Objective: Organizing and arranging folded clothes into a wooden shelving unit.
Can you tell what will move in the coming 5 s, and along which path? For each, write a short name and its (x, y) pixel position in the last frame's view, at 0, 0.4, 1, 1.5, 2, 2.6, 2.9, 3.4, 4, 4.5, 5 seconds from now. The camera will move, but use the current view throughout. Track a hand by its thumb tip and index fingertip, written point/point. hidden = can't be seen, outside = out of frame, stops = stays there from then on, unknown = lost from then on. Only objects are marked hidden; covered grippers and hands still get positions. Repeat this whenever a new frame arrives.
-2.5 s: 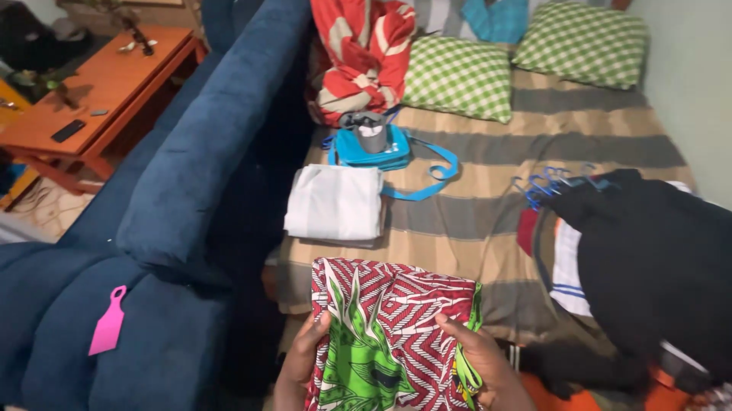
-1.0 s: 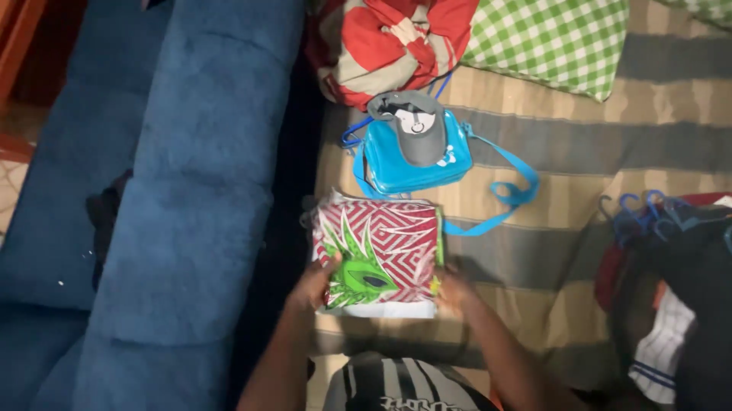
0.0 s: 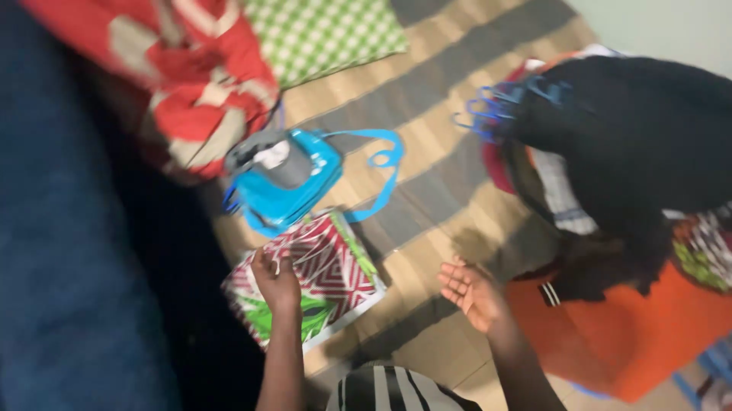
left hand: (287, 257)/(262, 250) (445, 241)/(437, 225) outside outside outside outside outside outside unknown
right hand: (462, 268)/(455, 262) (690, 347)/(672, 332) outside outside outside outside outside unknown

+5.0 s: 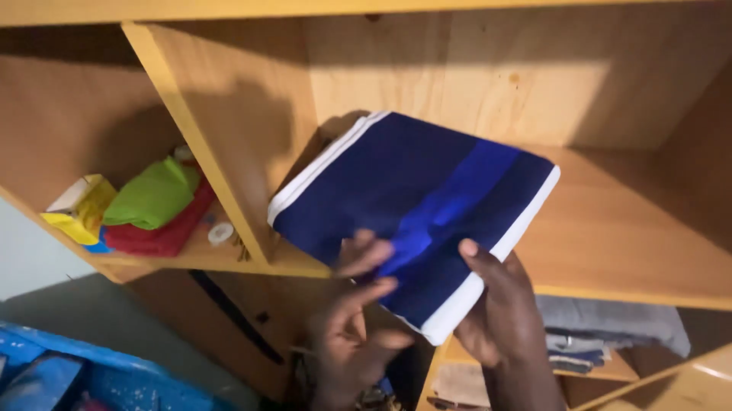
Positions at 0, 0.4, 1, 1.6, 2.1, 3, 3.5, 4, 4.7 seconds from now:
folded navy cloth with bright blue stripe: (414, 215) (417, 221) (402, 300) outside hidden hidden hidden hidden hidden
left hand: (407, 318)/(406, 286) (404, 280)/(416, 266) (381, 294)/(406, 280) outside unknown
right hand: (477, 250)/(452, 228) (495, 278)/(481, 259) (580, 330)/(548, 299) outside unknown

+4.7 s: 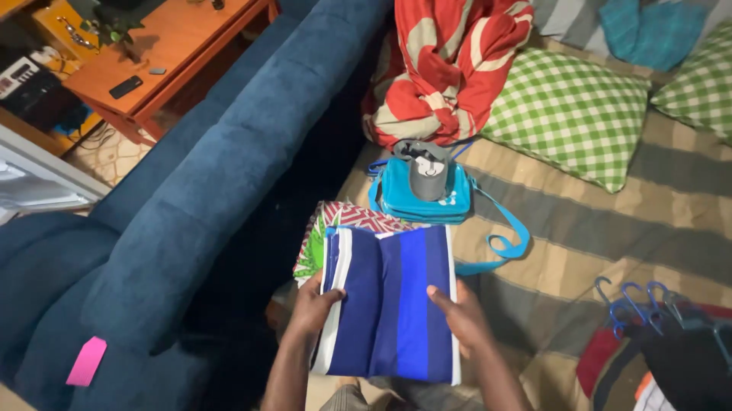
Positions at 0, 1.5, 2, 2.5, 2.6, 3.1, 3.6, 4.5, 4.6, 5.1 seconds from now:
folded navy cloth with bright blue stripe: (387, 303) (386, 269) stops
left hand: (343, 295)/(343, 268) (350, 256)/(341, 247) (522, 298)/(523, 287) outside outside unknown
right hand: (427, 290)/(429, 275) (453, 319)/(456, 316) outside outside outside unknown

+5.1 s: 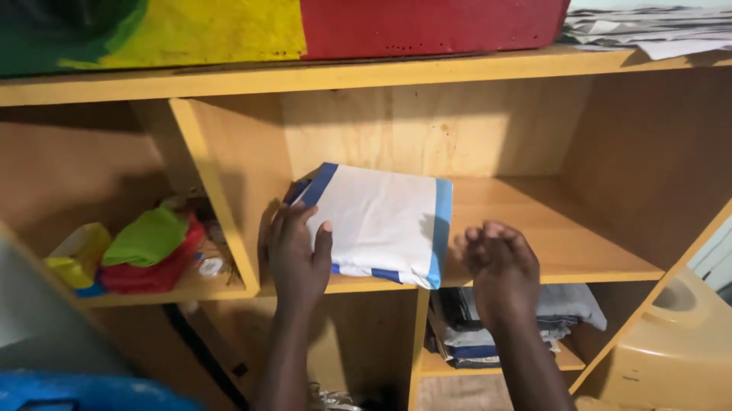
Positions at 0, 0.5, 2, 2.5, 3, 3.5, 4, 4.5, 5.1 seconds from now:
folded white cloth with blue borders: (372, 224) (371, 211) (380, 351) outside hidden hidden hidden hidden hidden
left hand: (327, 229)/(313, 214) (338, 222)/(325, 213) outside/(294, 409) outside unknown
right hand: (498, 233)/(490, 231) (459, 186)/(438, 192) (453, 330)/(424, 284) outside outside unknown

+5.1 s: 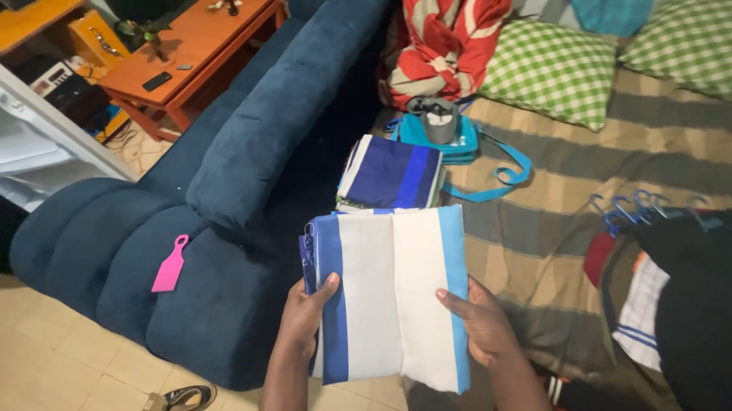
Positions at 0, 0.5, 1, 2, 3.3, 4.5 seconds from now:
folded white cloth with blue borders: (389, 297) (396, 192) (405, 170) (395, 192) (411, 172) hidden
left hand: (337, 277)/(340, 275) (367, 168)/(367, 174) (382, 143)/(380, 150) (359, 179)/(350, 170) (393, 180)/(389, 166) outside
right hand: (438, 291)/(436, 275) (427, 187)/(426, 187) (433, 167)/(434, 170) (424, 211)/(430, 209) (421, 193)/(438, 182) outside

